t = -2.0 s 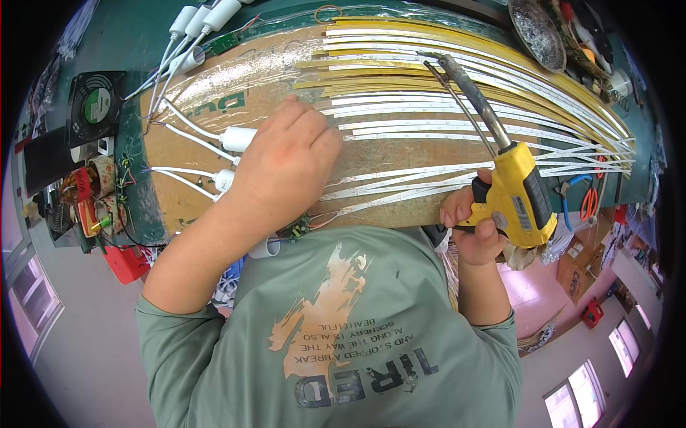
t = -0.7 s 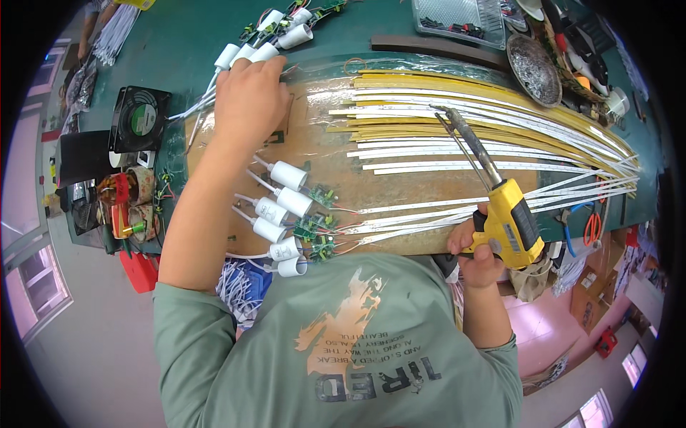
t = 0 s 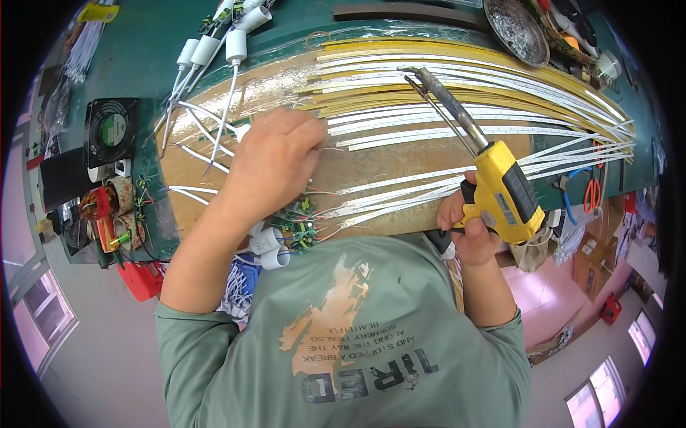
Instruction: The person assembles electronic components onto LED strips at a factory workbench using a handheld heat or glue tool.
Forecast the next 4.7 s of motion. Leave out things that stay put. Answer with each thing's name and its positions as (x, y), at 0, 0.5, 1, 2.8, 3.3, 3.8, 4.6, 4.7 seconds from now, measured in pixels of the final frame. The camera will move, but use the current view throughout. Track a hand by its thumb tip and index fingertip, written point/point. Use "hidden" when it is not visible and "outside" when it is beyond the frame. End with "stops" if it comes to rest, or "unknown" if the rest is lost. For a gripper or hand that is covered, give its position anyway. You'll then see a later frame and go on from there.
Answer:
yellow soldering gun: (497, 180) (497, 177) (496, 182) (450, 220) (448, 220) (446, 220) stops
left hand: (312, 148)/(318, 140) (315, 150)/(325, 141) (326, 165)/(338, 156) (330, 159)/(341, 149) stops
right hand: (470, 224)/(464, 168) (469, 224)/(463, 167) (466, 232)/(460, 173) (430, 260)/(430, 261) (427, 260)/(429, 258) (426, 259)/(429, 254) (423, 262)/(427, 260) (424, 262)/(427, 260)

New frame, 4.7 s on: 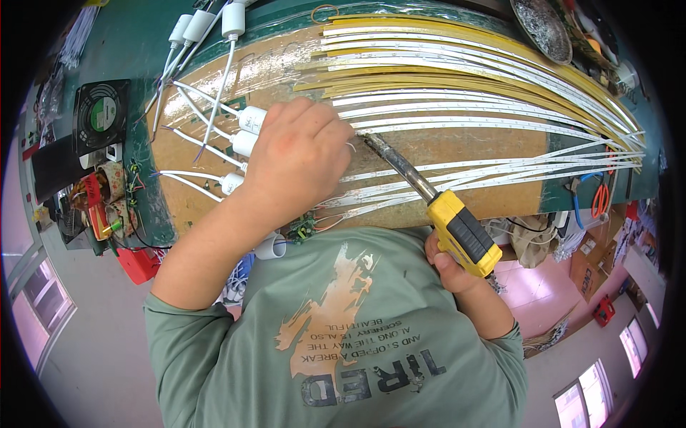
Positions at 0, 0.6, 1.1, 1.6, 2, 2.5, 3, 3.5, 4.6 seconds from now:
yellow soldering gun: (450, 214) (463, 219) (465, 219) (464, 217) (455, 217) (449, 213) (466, 218) (522, 190) (517, 184)
white LED strip: (477, 124) (477, 124) (477, 124) (477, 124) (477, 124) (477, 124) (477, 124) (482, 125) (486, 143)
left hand: (334, 143)/(344, 135) (335, 145)/(345, 136) (334, 144)/(344, 135) (337, 148)/(344, 141) (343, 139)/(345, 133) (344, 140)/(346, 138) (344, 140)/(346, 137) (343, 139)/(344, 136) (320, 166)/(310, 156)
right hand: (428, 256)/(431, 254) (433, 260)/(434, 254) (435, 259)/(435, 255) (437, 257)/(438, 245) (433, 260)/(435, 234) (428, 254)/(430, 242) (435, 257)/(438, 248) (491, 238)/(481, 171) (485, 228)/(479, 165)

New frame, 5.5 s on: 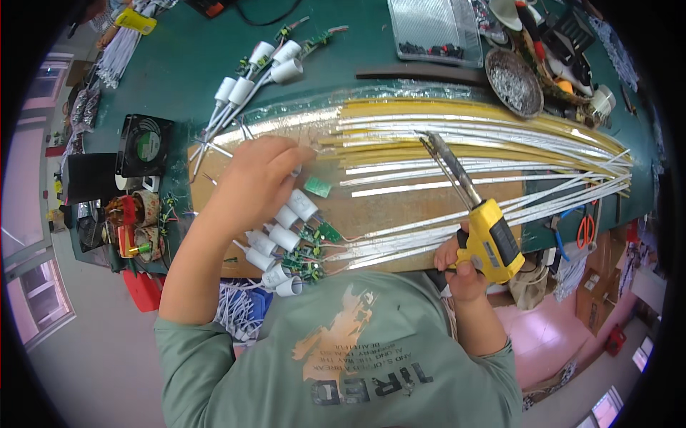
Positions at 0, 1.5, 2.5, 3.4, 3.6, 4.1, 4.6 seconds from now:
yellow soldering gun: (488, 229) (437, 259) (440, 258) (445, 257) (446, 258) (440, 259) (439, 259)
white socket with cable and driver board: (292, 169) (273, 174) stops
left hand: (284, 171)/(301, 145) (330, 206)/(340, 196) (333, 206)/(340, 197) stops
right hand: (461, 265)/(460, 218) (421, 301)/(422, 290) (420, 297)/(422, 293) (422, 296)/(425, 297) (423, 296)/(426, 298) (421, 295)/(423, 294) (422, 296)/(423, 282)

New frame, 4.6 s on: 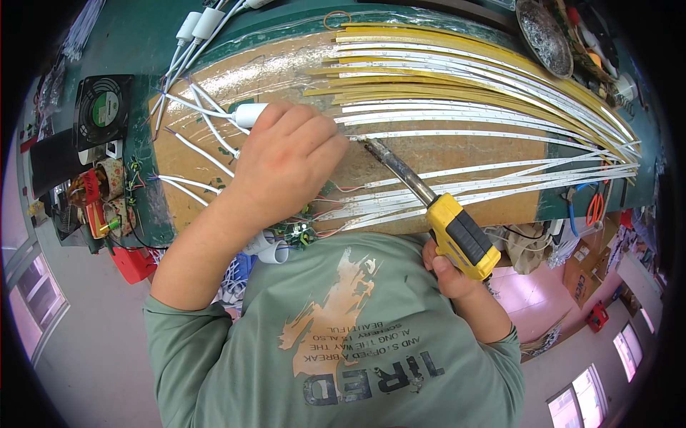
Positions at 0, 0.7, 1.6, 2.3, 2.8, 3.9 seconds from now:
left hand: (330, 154)/(335, 145) (330, 159)/(334, 148) (331, 160)/(334, 149) (339, 147)/(341, 137) stops
right hand: (427, 259)/(429, 243) (424, 258)/(424, 250) (430, 261)/(432, 263) (431, 259)/(431, 256) stops

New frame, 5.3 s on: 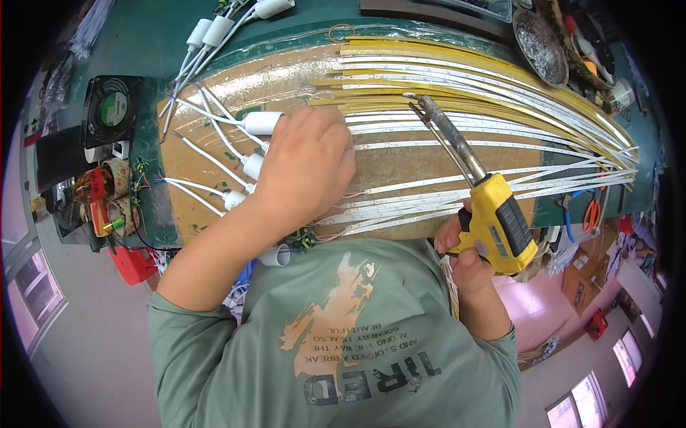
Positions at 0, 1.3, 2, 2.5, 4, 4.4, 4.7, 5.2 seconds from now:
yellow soldering gun: (493, 208) (496, 194) (509, 219) (497, 205) (471, 209) (446, 217) (451, 211) (458, 210)
white socket with cable and driver board: (263, 123) (288, 158) (281, 161) (281, 161) hidden hidden hidden hidden
white socket with cable and driver board: (218, 31) (218, 31) (218, 31) (220, 24) (252, 124) stops
white LED strip: (477, 144) (478, 143) (478, 173) stops
left hand: (343, 154)/(341, 146) (280, 145)/(296, 116) (306, 258)/(313, 233) (234, 29)/(226, 15) (326, 153)/(339, 144) (322, 148)/(336, 138) (323, 144)/(334, 136) (327, 143)/(339, 135)
right hand: (464, 257)/(462, 195) (467, 242)/(464, 183) (478, 259)/(474, 194) (468, 246)/(465, 185) (444, 260)/(443, 218) (422, 267)/(425, 248) (423, 265)/(425, 237) (430, 257)/(430, 254)

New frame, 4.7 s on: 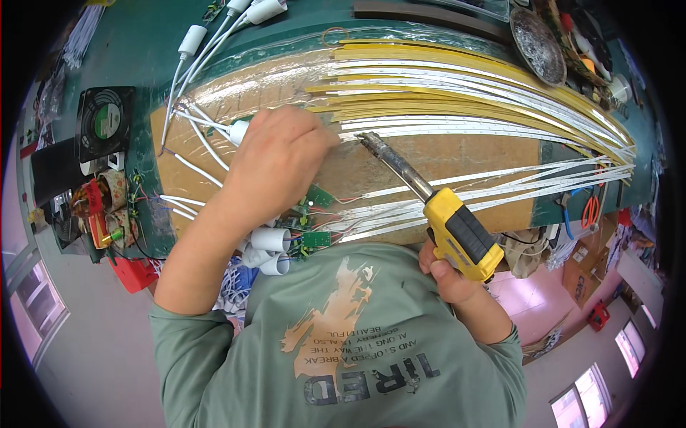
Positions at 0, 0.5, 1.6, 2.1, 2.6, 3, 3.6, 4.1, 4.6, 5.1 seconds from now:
right hand: (422, 268)/(424, 240) (429, 260)/(429, 258) (420, 267)/(424, 229) (425, 267)/(427, 228) (425, 266)/(428, 233) (427, 267)/(429, 231) (426, 263)/(428, 226) (428, 265)/(430, 226) (429, 271)/(429, 228) (421, 268)/(425, 237)

